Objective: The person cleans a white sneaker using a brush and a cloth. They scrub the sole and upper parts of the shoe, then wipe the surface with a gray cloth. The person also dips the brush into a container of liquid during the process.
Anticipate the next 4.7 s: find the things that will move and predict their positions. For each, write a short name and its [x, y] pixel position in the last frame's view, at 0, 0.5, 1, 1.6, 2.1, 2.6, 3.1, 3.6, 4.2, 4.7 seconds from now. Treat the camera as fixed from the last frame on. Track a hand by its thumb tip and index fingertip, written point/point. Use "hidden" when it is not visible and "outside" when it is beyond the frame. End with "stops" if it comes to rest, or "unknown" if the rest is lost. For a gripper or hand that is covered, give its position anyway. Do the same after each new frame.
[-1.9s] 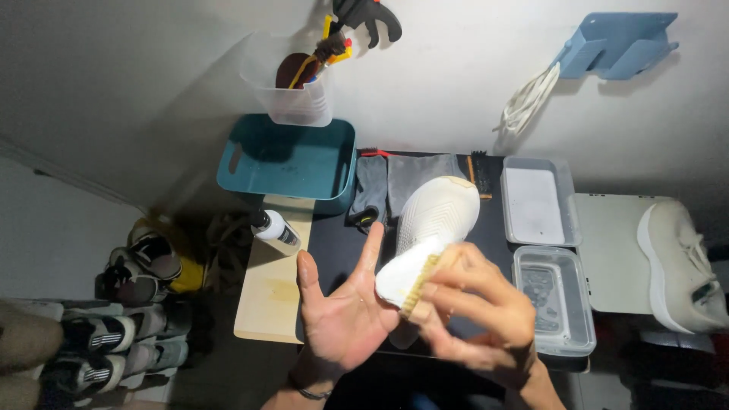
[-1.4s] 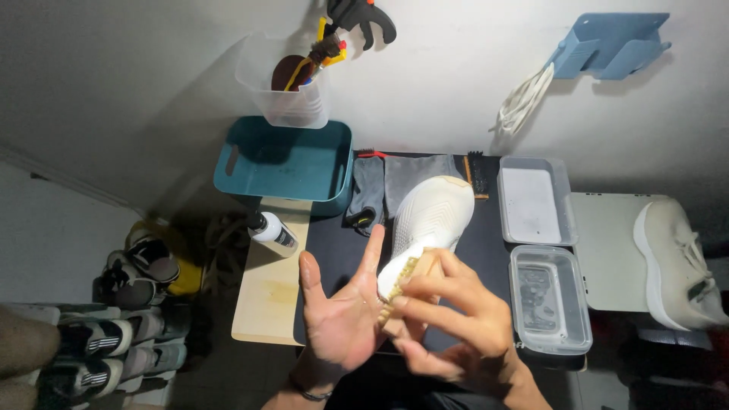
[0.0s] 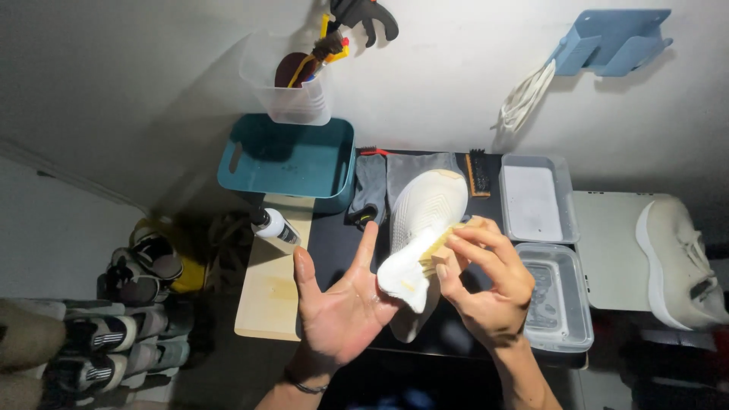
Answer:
white knit sneaker: [421, 241] [422, 244] [415, 249] [416, 275] [413, 262] [410, 262] [411, 258] [402, 257] [396, 267] [395, 271]
wooden brush with pale bristles: [440, 248] [436, 247] [463, 284] [402, 352] [445, 346] [484, 245] [421, 265] [396, 279] [410, 260] [405, 258]
left hand: [298, 248]/[378, 220] [293, 253]/[373, 220] [359, 259]/[387, 234] [408, 251]/[419, 265] [428, 271]/[413, 254] [401, 257]/[394, 289] [388, 222]/[431, 241] [377, 225]/[410, 266] [380, 238]/[428, 244] [388, 239]/[431, 244]
right hand: [441, 260]/[451, 241] [440, 247]/[445, 234] [478, 269]/[467, 255] [411, 333]/[386, 315] [452, 341]/[427, 310] [518, 240]/[494, 230] [426, 272]/[432, 256] [394, 299]/[400, 264] [413, 248]/[421, 236] [408, 250]/[414, 236]

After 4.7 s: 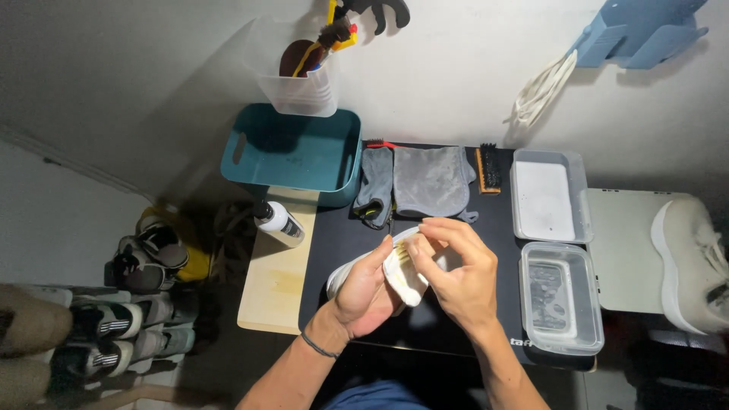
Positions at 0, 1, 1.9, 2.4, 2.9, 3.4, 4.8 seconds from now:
white knit sneaker: [399, 266] [399, 262] [401, 256] [403, 254] [399, 259] [399, 260] [405, 248]
wooden brush with pale bristles: [409, 254] [405, 257] [418, 258] [419, 259] [413, 252] [407, 245] [408, 269]
left hand: [392, 234]/[437, 239] [387, 233]/[426, 245] [368, 215]/[436, 228] [353, 209]/[435, 223] [346, 204]/[436, 222] [351, 210]/[439, 223] [341, 211]/[428, 231]
right hand: [412, 246]/[419, 232] [406, 260]/[409, 246] [422, 260]/[427, 243] [422, 257]/[429, 245] [415, 241]/[424, 228] [409, 233]/[411, 223] [409, 281]/[413, 264]

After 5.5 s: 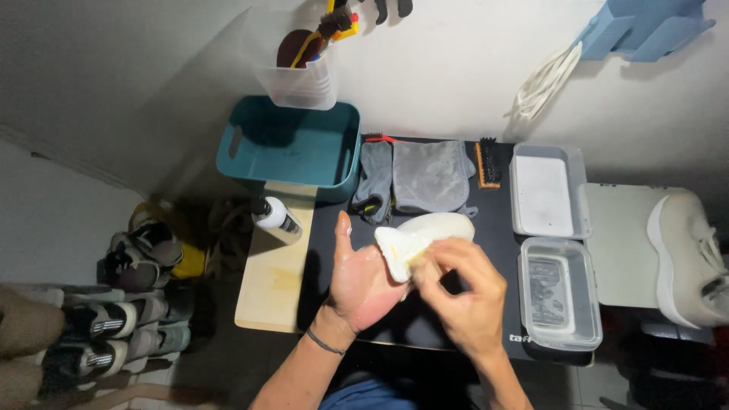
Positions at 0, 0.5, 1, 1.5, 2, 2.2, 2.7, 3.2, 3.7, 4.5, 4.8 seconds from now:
white knit sneaker: [407, 246] [400, 255] [395, 252] [391, 248] [376, 254] [373, 263] [378, 262] [374, 256] [363, 269] [373, 256] [379, 261]
wooden brush with pale bristles: [420, 261] [408, 247] [401, 253] [508, 236] [462, 262] [460, 256] [462, 249] stops
gray microfiber cloth: [431, 177] [431, 177] [431, 177] [431, 177] [431, 177] [431, 177] [431, 177] [415, 178] [381, 232] [366, 274] [370, 294]
left hand: [345, 208]/[437, 219] [360, 207]/[420, 230] [341, 217]/[424, 224] [287, 224]/[382, 223] [268, 247]/[356, 238] [272, 251]/[363, 243] [290, 256]/[371, 242] [303, 251]/[374, 235] [324, 249]/[371, 228] [329, 246]/[364, 272] [328, 248]/[359, 287]
right hand: [417, 268]/[426, 259] [409, 239]/[414, 226] [404, 253]/[406, 246] [567, 225]/[508, 216] [477, 222]/[455, 240] [469, 215]/[466, 244] [468, 182]/[471, 203] [422, 178]/[451, 161] [398, 261]/[393, 237] [376, 287]/[356, 282] [377, 303]/[364, 305]

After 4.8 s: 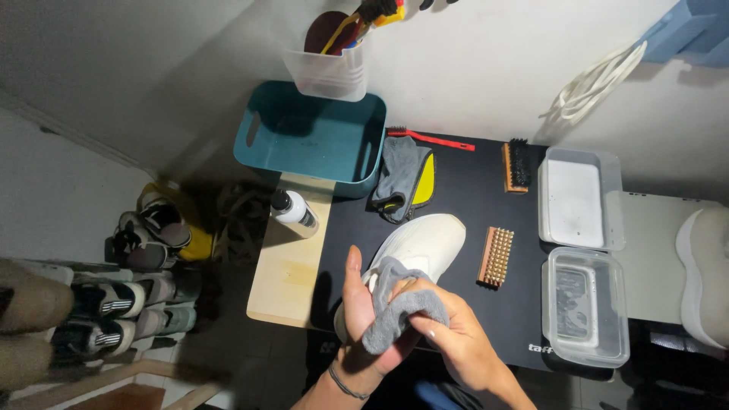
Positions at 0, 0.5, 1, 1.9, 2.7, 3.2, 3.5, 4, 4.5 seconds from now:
gray microfiber cloth: [402, 303] [431, 369] [435, 272] [430, 269] [428, 342] [440, 278] [428, 311] [523, 314] [493, 286]
left hand: [352, 247]/[385, 290] [345, 240]/[410, 235] [352, 237]/[422, 229] [363, 254]/[423, 241] [358, 257]/[431, 249] [354, 246]/[422, 235] [357, 248]/[423, 244] [380, 254]/[423, 244] [407, 277]/[416, 246]
right hand: [412, 314]/[395, 313] [439, 377]/[423, 371] [433, 292]/[421, 273] [426, 295]/[416, 260] [433, 368]/[411, 370] [433, 293]/[424, 275] [426, 333]/[408, 329] [560, 310]/[556, 272] [531, 269]/[507, 244]

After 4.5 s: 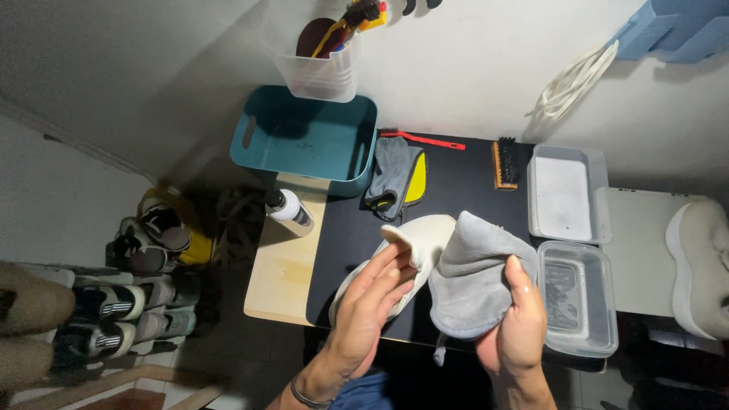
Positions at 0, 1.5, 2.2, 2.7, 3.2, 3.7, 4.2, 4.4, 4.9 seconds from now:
white knit sneaker: [404, 262] [431, 290] [439, 294] [433, 291] [439, 295] [438, 296] [432, 292] [432, 293] [432, 300]
gray microfiber cloth: [478, 277] [465, 230] [431, 203] [416, 229] [430, 239] [430, 233] [489, 174] [489, 208] [416, 222]
left hand: [395, 269]/[406, 240] [418, 238]/[416, 246] [416, 227]/[419, 223] [412, 234]/[420, 219] [423, 221]/[425, 199] [402, 202]/[404, 210] [426, 238]/[417, 221] [421, 231]/[422, 228] [419, 236]/[425, 217]
right hand: [514, 260]/[492, 237] [443, 222]/[455, 192] [401, 253]/[422, 198] [414, 254]/[411, 200] [427, 210]/[435, 230] [452, 211]/[430, 189] [508, 169]/[525, 145] [501, 174]/[504, 139] [416, 260]/[412, 206]

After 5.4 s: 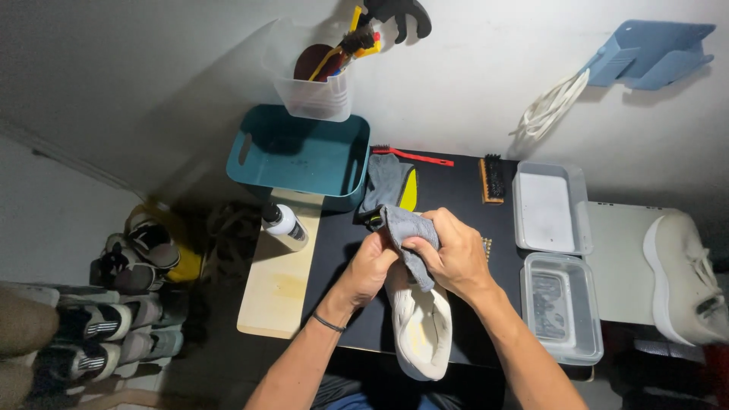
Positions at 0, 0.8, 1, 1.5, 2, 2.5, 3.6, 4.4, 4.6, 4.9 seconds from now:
gray microfiber cloth: [411, 239] [481, 190] [483, 194] [456, 193] [513, 177] [497, 241] [478, 190] [458, 174] [449, 174] [447, 178]
left hand: [414, 236]/[425, 230] [396, 239]/[410, 237] [415, 226]/[414, 188] [476, 205]/[451, 194] [438, 180]/[415, 173] [484, 223]/[492, 220] [438, 162]/[444, 132] [424, 150]/[422, 141] [417, 155]/[417, 138] [401, 184]/[408, 185]
right hand: [404, 239]/[421, 222] [505, 161]/[484, 174] [519, 179]/[488, 167] [425, 263]/[455, 177] [592, 156]/[609, 187] [542, 152]/[511, 154] [519, 175]/[568, 134] [483, 151]/[497, 142] [473, 158]/[489, 135] [462, 196]/[459, 205]

